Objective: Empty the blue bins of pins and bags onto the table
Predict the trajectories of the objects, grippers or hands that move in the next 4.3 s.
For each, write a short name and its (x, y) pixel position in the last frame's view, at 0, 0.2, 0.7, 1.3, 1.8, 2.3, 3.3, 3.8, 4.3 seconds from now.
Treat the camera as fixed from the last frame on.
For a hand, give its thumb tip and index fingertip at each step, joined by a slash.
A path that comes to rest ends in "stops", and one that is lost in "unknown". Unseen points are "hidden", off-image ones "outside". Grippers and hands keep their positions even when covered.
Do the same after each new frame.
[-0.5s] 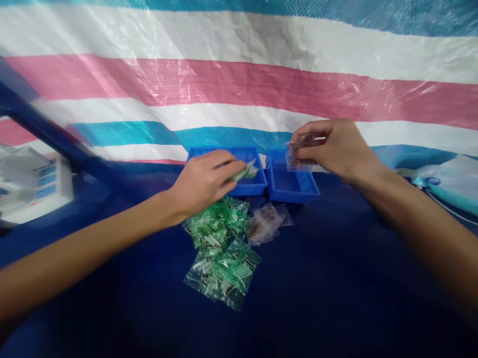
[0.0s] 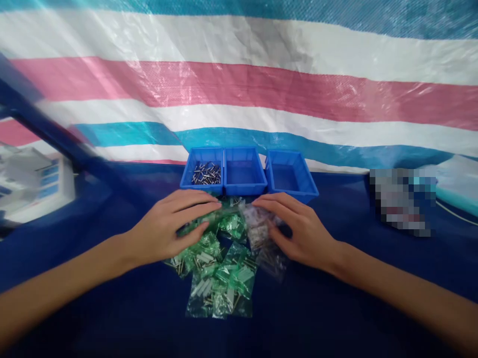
blue plastic bin: (203, 170) (203, 170) (203, 170) (203, 170) (197, 165) (258, 177) (257, 184) (272, 155) (220, 152)
loose metal pins: (206, 174) (206, 174) (206, 174) (206, 174) (198, 166) (254, 195) (240, 226) (239, 237) (239, 237)
pile of green plastic bags: (214, 259) (215, 258) (219, 247) (220, 249) (216, 267) stops
pile of clear plastic bags: (261, 230) (257, 231) (252, 234) (251, 233) (267, 248) stops
small clear bag of pins: (272, 259) (278, 302) hidden hidden hidden hidden hidden hidden hidden
left hand: (207, 221)/(223, 207) (205, 282)/(209, 213) (211, 258)/(207, 202) (207, 243)/(205, 197) (179, 176)/(179, 178) (227, 212)/(230, 211) (251, 242)/(243, 198) (210, 204)/(213, 193) (200, 190)/(200, 191)
right hand: (271, 221)/(251, 206) (272, 255)/(254, 216) (250, 263)/(240, 213) (245, 250)/(237, 214) (253, 231)/(244, 202) unknown

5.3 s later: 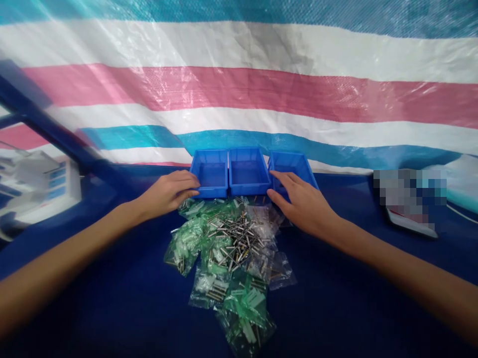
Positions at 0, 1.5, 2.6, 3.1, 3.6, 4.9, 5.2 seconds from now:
pile of clear plastic bags: (269, 249) (270, 260) (269, 248) (266, 249) (273, 257) (264, 245) (270, 258)
left hand: (198, 191)/(200, 195) (234, 235)/(236, 225) (206, 299)/(217, 223) (225, 260)/(240, 230) (205, 225)/(225, 230) (215, 289)/(219, 220) (213, 253)/(215, 203)
right hand: (269, 190)/(267, 173) (249, 224)/(249, 226) (249, 300)/(254, 225) (250, 249)/(244, 213) (263, 223)/(254, 223) (251, 240)/(255, 202) (262, 228)/(257, 204)

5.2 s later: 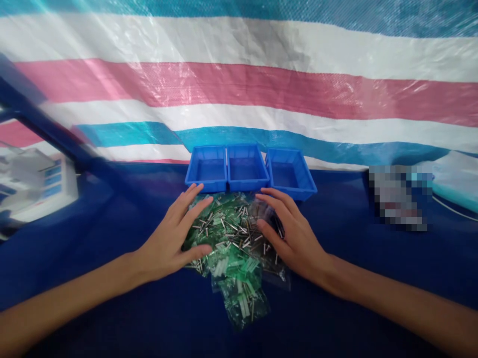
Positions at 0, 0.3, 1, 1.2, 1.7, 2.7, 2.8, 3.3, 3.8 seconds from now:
left hand: (213, 246)/(214, 198) (217, 214)/(223, 201) (240, 190)/(240, 189) (240, 189)/(240, 188) (240, 190)/(240, 188) (240, 191)/(237, 198) stops
right hand: (260, 222)/(255, 199) (250, 206)/(240, 202) (248, 193)/(246, 188) (245, 194)/(247, 187) (244, 192)/(246, 192) (248, 191)/(249, 188) (247, 192)/(248, 189) (245, 195)/(248, 196) (245, 192)/(246, 192)

